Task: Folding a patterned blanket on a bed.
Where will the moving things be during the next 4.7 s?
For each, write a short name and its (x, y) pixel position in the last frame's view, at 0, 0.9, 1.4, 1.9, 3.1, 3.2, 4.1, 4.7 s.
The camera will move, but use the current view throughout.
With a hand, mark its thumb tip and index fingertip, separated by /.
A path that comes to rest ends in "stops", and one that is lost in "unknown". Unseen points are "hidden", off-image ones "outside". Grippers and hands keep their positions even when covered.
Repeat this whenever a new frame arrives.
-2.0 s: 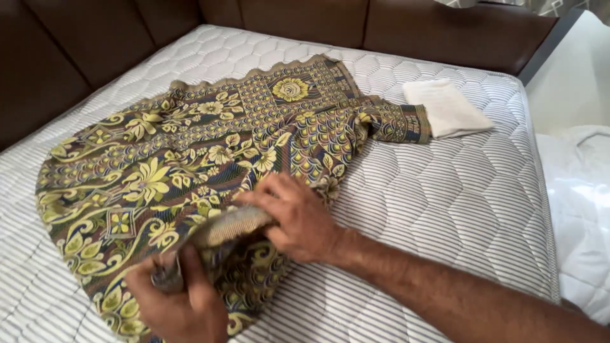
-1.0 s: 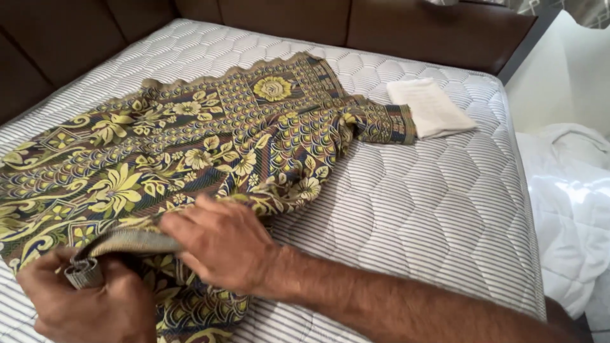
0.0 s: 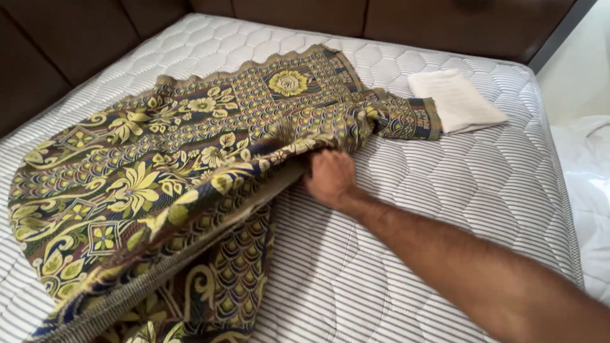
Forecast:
yellow floral patterned blanket: (200, 164) (193, 92) (205, 158) (209, 177) (234, 170) (227, 169) (228, 174) (217, 182)
left hand: (100, 313)/(98, 296) (24, 95)/(29, 56) (151, 303)/(137, 275) (173, 313)/(145, 288) (197, 300)/(175, 281) (236, 282)/(212, 247) (198, 300)/(201, 294) (217, 286)/(210, 287)
right hand: (313, 172)/(314, 166) outside (342, 200)/(325, 185) (371, 208)/(356, 201) (366, 246)/(362, 236) (363, 246)/(357, 228) (343, 208)/(325, 184) (368, 182)/(353, 168)

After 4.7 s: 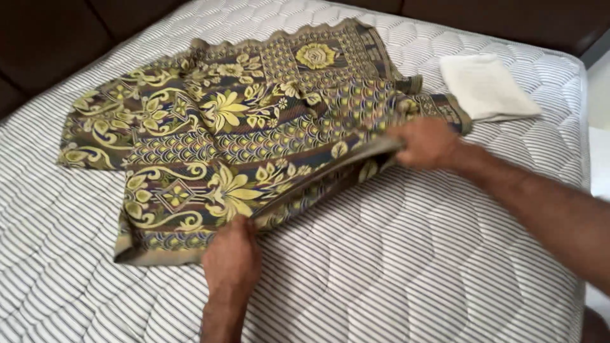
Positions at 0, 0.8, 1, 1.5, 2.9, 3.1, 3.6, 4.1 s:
yellow floral patterned blanket: (257, 133) (262, 128) (260, 129) (272, 139) (268, 142) (271, 140) (270, 141) (262, 138)
left hand: (248, 227)/(241, 228) (237, 208)/(232, 222) (228, 209)/(224, 220) (257, 224)/(247, 206) (312, 245)/(333, 218) (308, 235)/(318, 222) (301, 235)/(301, 198) (282, 216)/(285, 194)
right hand: (402, 153)/(388, 139) (411, 187)/(401, 166) (414, 148)/(406, 137) (405, 220)/(382, 205) (446, 143)/(432, 132) (441, 194)/(426, 185) (455, 182)/(445, 162) (466, 137)/(462, 124)

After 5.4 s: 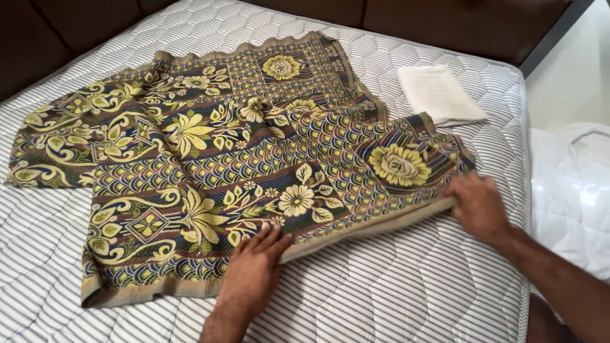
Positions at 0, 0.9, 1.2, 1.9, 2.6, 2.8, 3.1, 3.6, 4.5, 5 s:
yellow floral patterned blanket: (238, 157) (242, 165) (240, 161) (247, 164) (253, 159) (251, 160) (245, 158) (252, 153) (265, 142) (270, 151)
left hand: (281, 265)/(292, 231) (279, 273)/(289, 248) (278, 269)/(288, 246) (279, 266)/(286, 239) (290, 263)/(300, 243) (298, 265)/(305, 241) (298, 263)/(303, 246) (184, 235)/(161, 223) (290, 240)/(277, 216) (260, 240)/(262, 231)
right hand: (451, 210)/(439, 199) (473, 209)/(471, 199) (459, 181)/(459, 194) (461, 174)/(435, 179) (524, 126)/(533, 110) (519, 140)/(515, 136) (450, 176)/(466, 156) (339, 239)/(337, 213) (300, 214)/(303, 208) (310, 250)/(301, 226)

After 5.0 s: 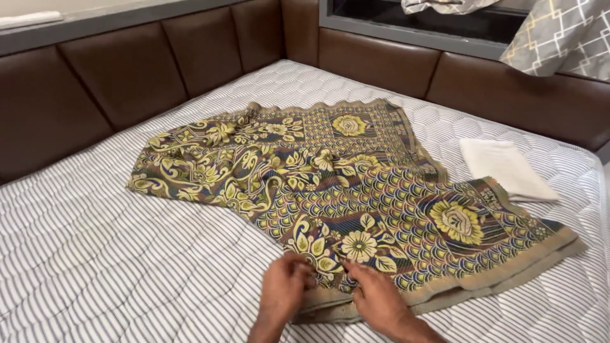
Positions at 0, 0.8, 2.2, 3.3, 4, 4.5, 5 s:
yellow floral patterned blanket: (329, 191) (328, 200) (336, 209) (325, 202) (325, 195) (325, 199) (333, 201)
left hand: (310, 270)/(311, 263) (297, 262)/(298, 253) (273, 244)/(269, 241) (295, 274)/(272, 250) (315, 307)/(315, 282) (331, 281)/(327, 272) (282, 251)/(241, 229)
right hand: (355, 290)/(348, 265) (440, 299)/(427, 286) (424, 177)/(430, 171) (393, 253)/(396, 220) (423, 209)/(420, 175) (412, 190)/(429, 176) (385, 231)/(402, 210)

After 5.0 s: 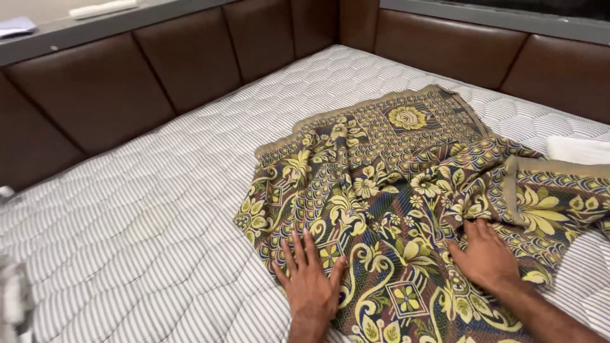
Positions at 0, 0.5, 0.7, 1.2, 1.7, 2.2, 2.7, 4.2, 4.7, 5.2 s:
yellow floral patterned blanket: (396, 205) (395, 207) (392, 207) (393, 205) (391, 211) (394, 210) (397, 204) (437, 224) (442, 206) (426, 213)
left hand: (341, 254)/(301, 227) (306, 286)/(280, 255) (272, 253)/(254, 240) (252, 227)/(277, 237) (230, 231)/(228, 216) (222, 226)/(239, 229) (224, 216)/(228, 214) (378, 287)/(364, 250) (380, 253)/(367, 240) (358, 249)/(349, 245)
right hand: (449, 241)/(470, 219) (455, 245)/(474, 221) (452, 247)/(472, 222) (451, 248)/(473, 223) (453, 250)/(474, 225) (453, 248)/(475, 223) (460, 194)/(495, 201) (392, 259)/(397, 283) (383, 265)/(390, 270) (407, 247)/(413, 273)

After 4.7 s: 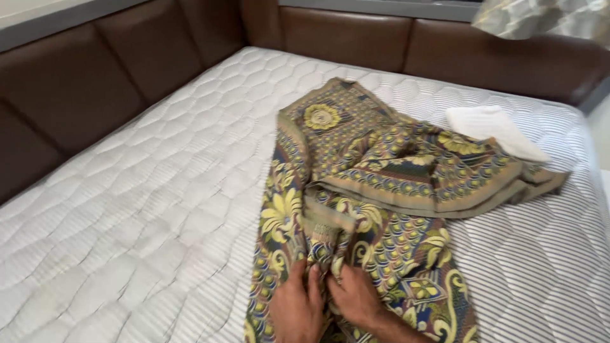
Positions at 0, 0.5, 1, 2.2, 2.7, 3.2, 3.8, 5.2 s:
yellow floral patterned blanket: (367, 205) (354, 215) (365, 228) (360, 228) (357, 231) (357, 233) (363, 230) (353, 236)
left hand: (318, 267)/(305, 257) (294, 270)/(286, 268) (298, 262)/(283, 260) (281, 269)/(290, 266) (299, 273)/(301, 267) (300, 266)/(303, 284) (271, 262)/(277, 266) (180, 270)/(189, 269)
right hand: (328, 276)/(336, 279) (346, 253)/(357, 276) (345, 253)/(351, 254) (327, 286)/(311, 260) (318, 278)/(303, 251) (317, 290)/(309, 274) (339, 304)/(334, 281) outside/(431, 287)

